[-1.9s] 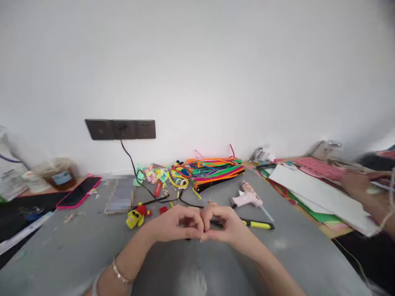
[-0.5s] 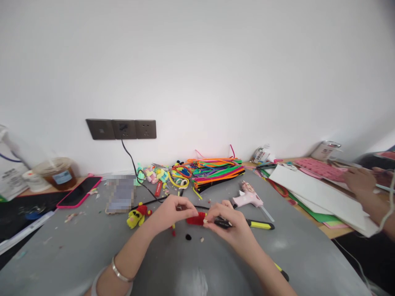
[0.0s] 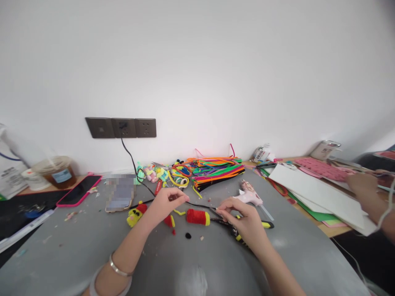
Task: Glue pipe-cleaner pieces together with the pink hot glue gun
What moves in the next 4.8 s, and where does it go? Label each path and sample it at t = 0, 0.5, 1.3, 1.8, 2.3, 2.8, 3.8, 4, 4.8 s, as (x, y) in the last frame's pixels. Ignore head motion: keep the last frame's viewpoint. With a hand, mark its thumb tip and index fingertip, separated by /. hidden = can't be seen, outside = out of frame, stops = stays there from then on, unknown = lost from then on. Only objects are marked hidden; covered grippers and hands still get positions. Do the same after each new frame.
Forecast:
pink hot glue gun: (249, 195) (249, 195) (249, 193) (264, 183) (238, 176) (223, 194) (214, 195) stops
small red and yellow pipe-cleaner piece: (169, 220) (170, 218) (174, 192) (176, 186) (181, 188) stops
tiny beige craft piece: (215, 210) (209, 200) stops
left hand: (190, 196)/(188, 203) (173, 223)/(171, 217) (175, 193)/(170, 193) (177, 188)/(176, 186) (182, 190)/(170, 188) (183, 189)/(178, 186) stops
right hand: (218, 208)/(221, 214) (209, 197)/(209, 201) (238, 197)/(232, 199) (247, 196)/(243, 191) (232, 195)/(231, 189) (229, 197)/(213, 205) (220, 200)/(211, 215) (218, 201)/(212, 216) (217, 202)/(213, 218)

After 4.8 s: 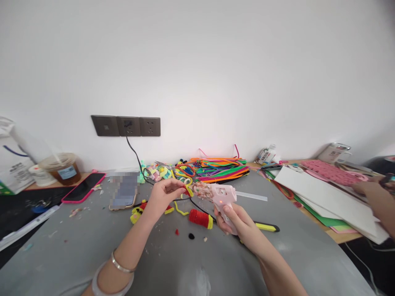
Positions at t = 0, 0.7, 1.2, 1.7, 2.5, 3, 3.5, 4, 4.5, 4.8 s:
pink hot glue gun: (221, 197) (223, 198) (257, 195) (251, 201) stops
tiny beige craft piece: (213, 200) (213, 200) (213, 200) (213, 200) (211, 200) (203, 190) (196, 192) stops
left hand: (188, 190)/(184, 187) (187, 189)/(182, 186) (183, 186)/(180, 184) (183, 186)/(180, 184) (185, 188)/(182, 186) (192, 192)/(188, 191) stops
right hand: (223, 203)/(217, 219) (224, 204)/(218, 219) (257, 195)/(241, 206) (250, 199)/(249, 214) (208, 195)/(211, 190) (204, 188)/(205, 194) (195, 190)/(198, 196) (196, 189)/(199, 195) stops

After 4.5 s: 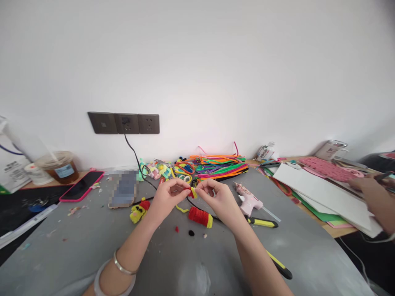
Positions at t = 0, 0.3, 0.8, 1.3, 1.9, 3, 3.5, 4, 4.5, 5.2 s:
pink hot glue gun: (249, 200) (249, 200) (249, 200) (248, 199) (247, 199) (271, 194) (254, 187) (234, 189) (238, 190) (231, 198)
small red and yellow pipe-cleaner piece: (193, 192) (192, 192) (193, 193) (188, 198) (177, 215) stops
small red and yellow pipe-cleaner piece: hidden hidden hidden hidden hidden (168, 202) (185, 186) (182, 179) (185, 189) (188, 192)
left hand: (192, 191)/(189, 191) (191, 191)/(189, 190) (191, 191)/(188, 190) (187, 194)/(186, 195) (178, 208)/(175, 211) (175, 208)/(170, 205) (187, 187)/(184, 184) (182, 180)/(180, 178) (186, 186)/(183, 188) (187, 193)/(184, 190)
right hand: (196, 188)/(199, 194) (198, 187)/(201, 192) (199, 188)/(201, 193) (222, 187)/(224, 194) (248, 204)/(240, 203) (271, 204)/(274, 206) (242, 201)/(231, 193) (229, 198)/(218, 202) (233, 199)/(218, 199) (232, 205)/(219, 217)

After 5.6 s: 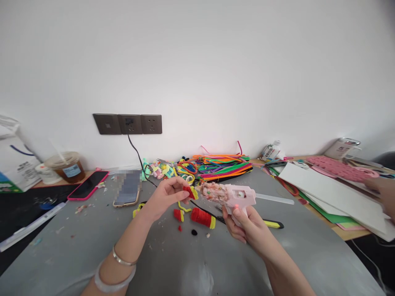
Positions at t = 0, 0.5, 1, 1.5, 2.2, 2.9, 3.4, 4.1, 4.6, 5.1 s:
pink hot glue gun: (235, 197) (235, 197) (236, 198) (236, 198) (235, 198) (237, 197) (237, 194) (274, 194) (264, 195) (256, 196)
right hand: (233, 205)/(225, 219) (231, 206)/(234, 224) (231, 207)/(238, 228) (230, 207)/(239, 229) (236, 205)/(227, 223) (239, 202)/(228, 221) (240, 199)/(229, 219) (274, 193)/(260, 201) unknown

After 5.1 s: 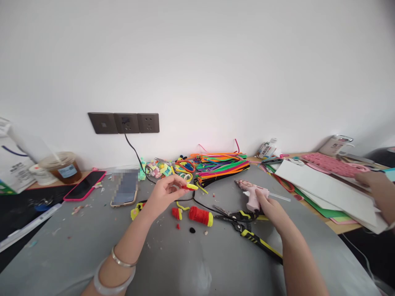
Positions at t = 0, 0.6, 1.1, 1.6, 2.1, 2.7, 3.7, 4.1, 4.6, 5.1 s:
small red and yellow pipe-cleaner piece: (190, 187) (193, 189) (196, 194) (197, 196) (198, 197) (198, 198) (200, 205) stops
tiny beige craft piece: (206, 233) (206, 233) (206, 233) (205, 233) (207, 234) (207, 233) (206, 203) stops
left hand: (188, 190)/(185, 188) (190, 191)/(188, 189) (193, 194)/(193, 193) (193, 195)/(194, 194) (193, 196)/(194, 195) (194, 196)/(194, 196) (196, 203)/(196, 203) stops
right hand: (253, 188)/(256, 201) (213, 231)/(210, 236) (213, 232)/(210, 236) (213, 230)/(208, 235) (213, 229)/(212, 233) (216, 233)/(212, 239) (208, 201)/(209, 210) (208, 200)/(209, 205) (206, 200)/(207, 208) (205, 200)/(207, 209)

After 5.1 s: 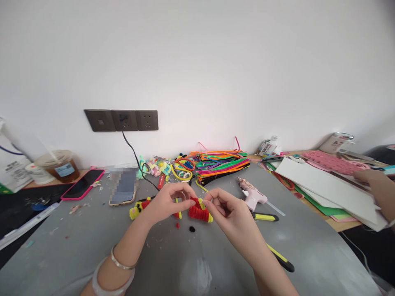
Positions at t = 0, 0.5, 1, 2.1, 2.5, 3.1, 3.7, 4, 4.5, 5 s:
pink hot glue gun: (254, 196) (254, 196) (254, 196) (282, 182) (268, 146) (183, 150) (165, 161) (177, 161) (189, 157) (196, 155)
small red and yellow pipe-cleaner piece: (199, 203) (200, 202) (193, 194) (172, 200) hidden hidden hidden hidden hidden hidden
left hand: (196, 201)/(195, 202) (196, 200)/(195, 201) (189, 193)/(189, 193) (172, 198)/(171, 201) (162, 201)/(166, 206) (181, 175)/(182, 169) (179, 175)/(182, 177) (187, 179)/(189, 182) (191, 182)/(194, 187) (190, 180)/(198, 188)
right hand: (205, 199)/(206, 208) (205, 197)/(208, 205) (246, 196)/(246, 198) (268, 196)/(270, 197) (246, 172)/(249, 174) (190, 174)/(186, 175) (190, 178)/(193, 179) (203, 166)/(199, 175) (202, 163)/(203, 177) (204, 167)/(203, 175)

